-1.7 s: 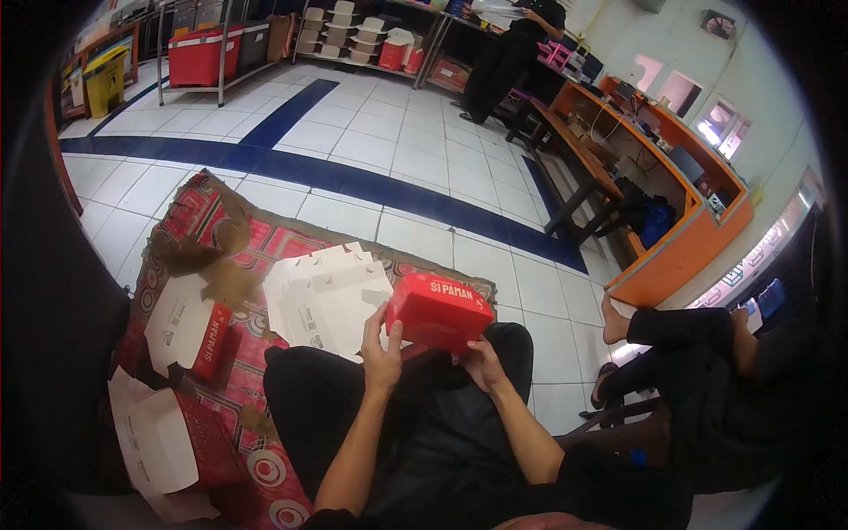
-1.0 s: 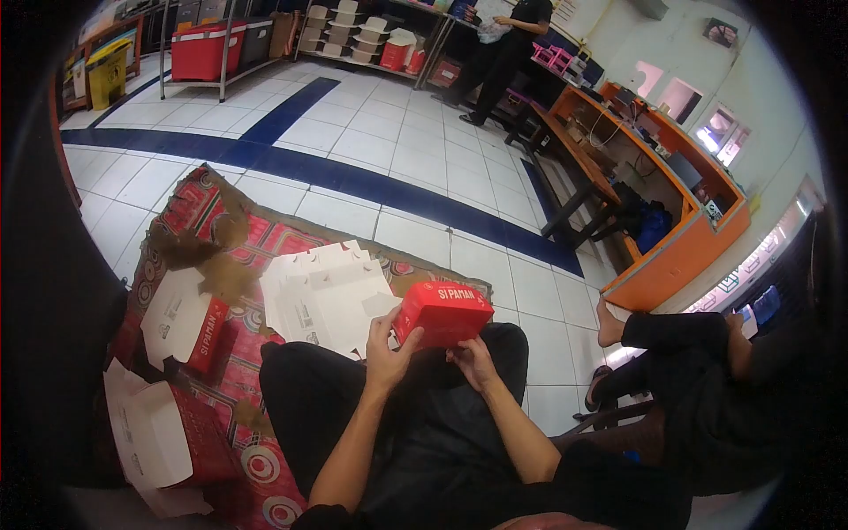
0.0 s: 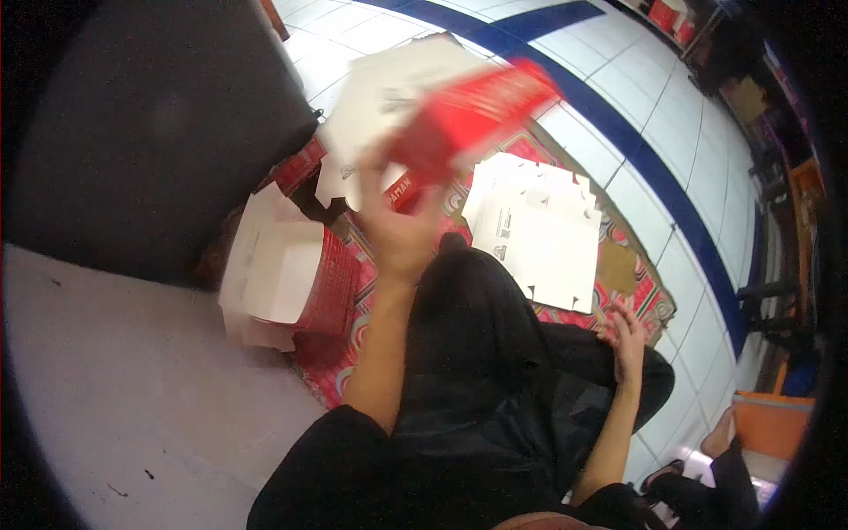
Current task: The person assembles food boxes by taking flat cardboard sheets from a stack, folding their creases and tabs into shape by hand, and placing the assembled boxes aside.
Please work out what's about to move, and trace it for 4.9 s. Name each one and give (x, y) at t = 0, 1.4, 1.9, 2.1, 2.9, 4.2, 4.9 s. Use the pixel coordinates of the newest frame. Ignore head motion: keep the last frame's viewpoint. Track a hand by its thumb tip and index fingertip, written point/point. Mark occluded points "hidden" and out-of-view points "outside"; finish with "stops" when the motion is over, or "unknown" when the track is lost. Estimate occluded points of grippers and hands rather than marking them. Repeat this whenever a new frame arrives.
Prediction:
red and white cardboard food box: (444, 119) (377, 170) stops
red and white cardboard food box: (541, 246) (542, 232) (564, 229) (574, 233) (573, 235) (547, 233) (563, 235)
left hand: (453, 174)/(395, 132) (523, 292)/(559, 265) (570, 264)/(573, 253) (583, 242)/(583, 232) (583, 259)/(594, 256) unknown
right hand: (617, 312)/(614, 300) (576, 278)/(583, 275) (618, 258)/(617, 252) (621, 261)/(617, 257) (613, 268)/(619, 263) (566, 289)/(568, 285) (556, 282)/(558, 274)

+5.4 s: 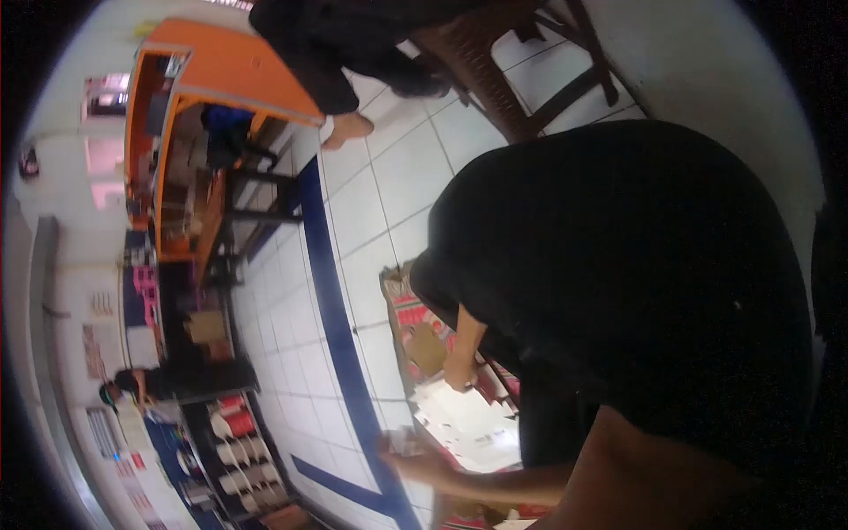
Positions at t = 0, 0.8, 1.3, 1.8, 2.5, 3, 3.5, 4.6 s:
red and white cardboard food box: (466, 419) (469, 420) (472, 423) (475, 425) (469, 420) (472, 419) (452, 435) (435, 447)
left hand: (284, 418)/(245, 409) (390, 106)/(346, 73) (334, 453)/(299, 446) outside outside outside (470, 409)/(456, 405) (435, 433)/(437, 439)
right hand: (465, 397)/(452, 401) (479, 391)/(478, 391) (488, 385)/(487, 385) (492, 378)/(491, 377) (479, 389)/(477, 389) (486, 380)/(486, 380) (455, 398)/(453, 397) (456, 418)/(434, 415)

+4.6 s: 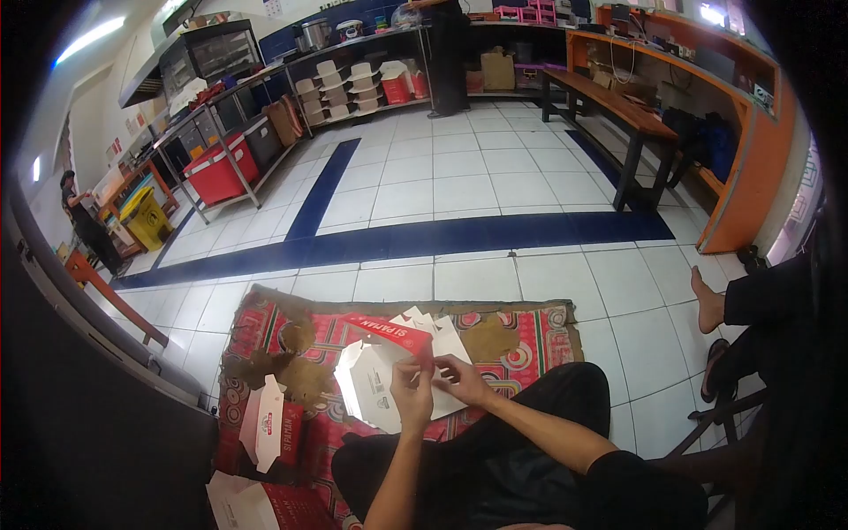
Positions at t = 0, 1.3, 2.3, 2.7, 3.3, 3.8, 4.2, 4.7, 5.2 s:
red and white cardboard food box: (401, 355) (395, 383) (396, 369) (398, 363) (399, 374) (402, 351) (401, 378) (408, 375) (396, 370)
left hand: (427, 366)/(418, 366) (435, 367)/(426, 359) (429, 367)/(420, 362) (435, 363)/(432, 365) (443, 378)/(438, 372) (433, 379)/(431, 364) (413, 358)/(410, 354) (425, 361)/(415, 358) (421, 367)/(411, 360)
right hand: (432, 381)/(435, 353) (444, 371)/(445, 362) (440, 385)/(439, 377) (442, 380)/(443, 375) (440, 386)/(437, 357) (439, 381)/(443, 341) (441, 367)/(431, 355) (445, 367)/(446, 355) (441, 375)/(437, 367)

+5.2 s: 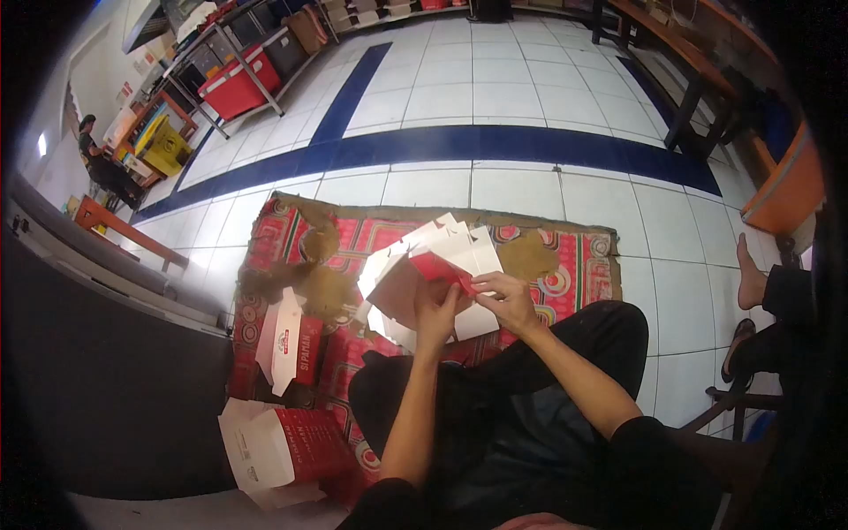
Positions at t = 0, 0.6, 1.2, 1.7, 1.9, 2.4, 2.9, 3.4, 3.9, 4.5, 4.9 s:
red and white cardboard food box: (427, 285) (453, 274) (459, 273) (460, 279) (462, 279) (446, 288) (247, 324) (296, 377) stops
red and white cardboard food box: (444, 258) (444, 258) (444, 258) (444, 258) (444, 258) (444, 258) (444, 258) (440, 279) (439, 276) (432, 291) (429, 294)
left hand: (455, 284)/(444, 274) (475, 304)/(469, 278) (457, 288)/(454, 281) (458, 294)/(457, 287) (457, 294)/(456, 288) (450, 298)/(451, 291) (286, 316)/(260, 304) (456, 318)/(458, 305) (442, 291)/(441, 287) (452, 297)/(458, 285) (451, 302)/(459, 290)
right hand: (476, 294)/(473, 285) (493, 271)/(484, 266) (488, 279)/(479, 267) (481, 289)/(481, 274) (480, 288)/(480, 277) (476, 302)/(467, 286) (493, 325)/(478, 295) (481, 306)/(482, 300) (488, 276)/(487, 267) (480, 286)/(485, 279) (476, 291)/(477, 284)

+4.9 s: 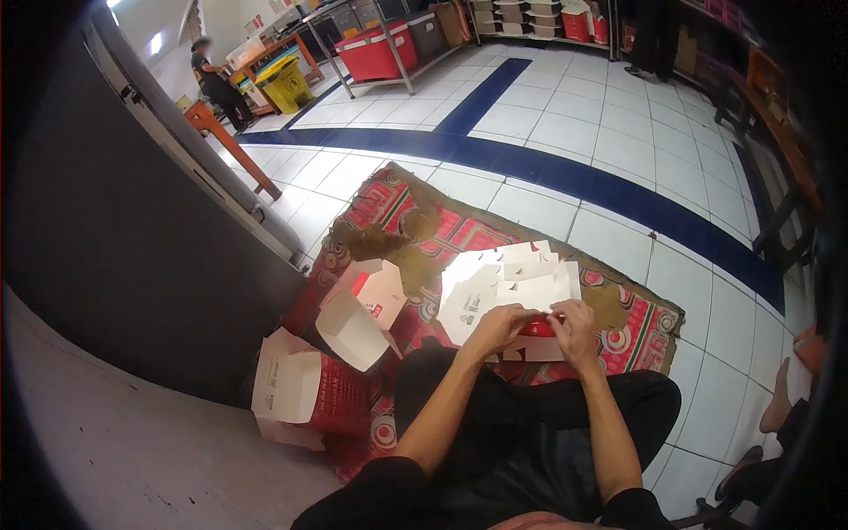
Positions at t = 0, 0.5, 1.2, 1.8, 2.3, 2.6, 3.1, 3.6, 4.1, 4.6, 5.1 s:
red and white cardboard food box: (517, 302) (519, 266) (490, 292) (503, 300) (497, 285) (537, 268) (498, 305) (490, 315) (508, 295) (512, 289) (561, 297)
left hand: (526, 320)/(536, 311) (542, 310)/(542, 289) (538, 310)/(534, 292) (548, 312)/(547, 301) (532, 298)/(526, 286) (531, 321)/(549, 305) (524, 292)/(516, 287) (541, 319)/(538, 305) (533, 305)/(526, 285) (546, 318)/(542, 303) (537, 326)/(545, 307)
right hand: (551, 318)/(555, 311) (539, 326)/(556, 296) (545, 327)/(545, 317) (551, 321)/(555, 308) (530, 338)/(544, 306) (562, 311)/(585, 280) (546, 320)/(543, 303) (551, 317)/(559, 310) (551, 323)/(550, 312) (551, 318)/(554, 307) (581, 299)/(577, 296)

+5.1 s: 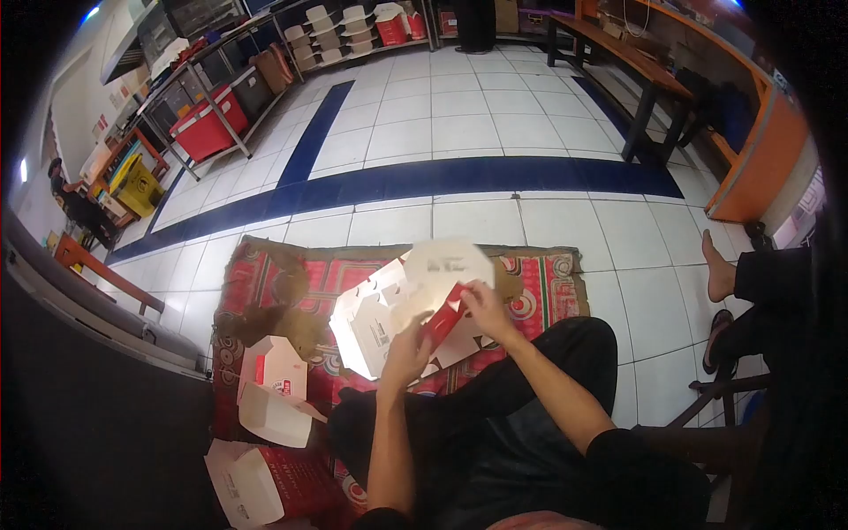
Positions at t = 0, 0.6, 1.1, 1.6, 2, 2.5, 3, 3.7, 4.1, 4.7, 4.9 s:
red and white cardboard food box: (444, 298) (429, 315) (427, 318) (407, 330) (379, 332) (195, 456) (201, 487) stops
flat white and red cardboard box sheet: (391, 329) (391, 329) (391, 329) (391, 329) (391, 329) (391, 329) (400, 319) stops
left hand: (430, 338)/(429, 316) (420, 330)/(423, 318) (417, 330)/(421, 321) (417, 333)/(418, 325) (407, 364)/(395, 334) (243, 429)/(190, 415) (444, 357)/(439, 329) (429, 329)/(420, 334) (423, 320)/(423, 314) (423, 336)/(434, 319) (420, 335)/(432, 316)
right hand: (464, 291)/(459, 290) (447, 321)/(444, 308) (445, 321)/(445, 310) (428, 349)/(419, 326) (421, 355)/(408, 317) (441, 335)/(438, 315) (458, 323)/(456, 311) (449, 309)/(451, 297) (465, 302)/(458, 294) (446, 325)/(448, 318) (445, 319)/(444, 313)

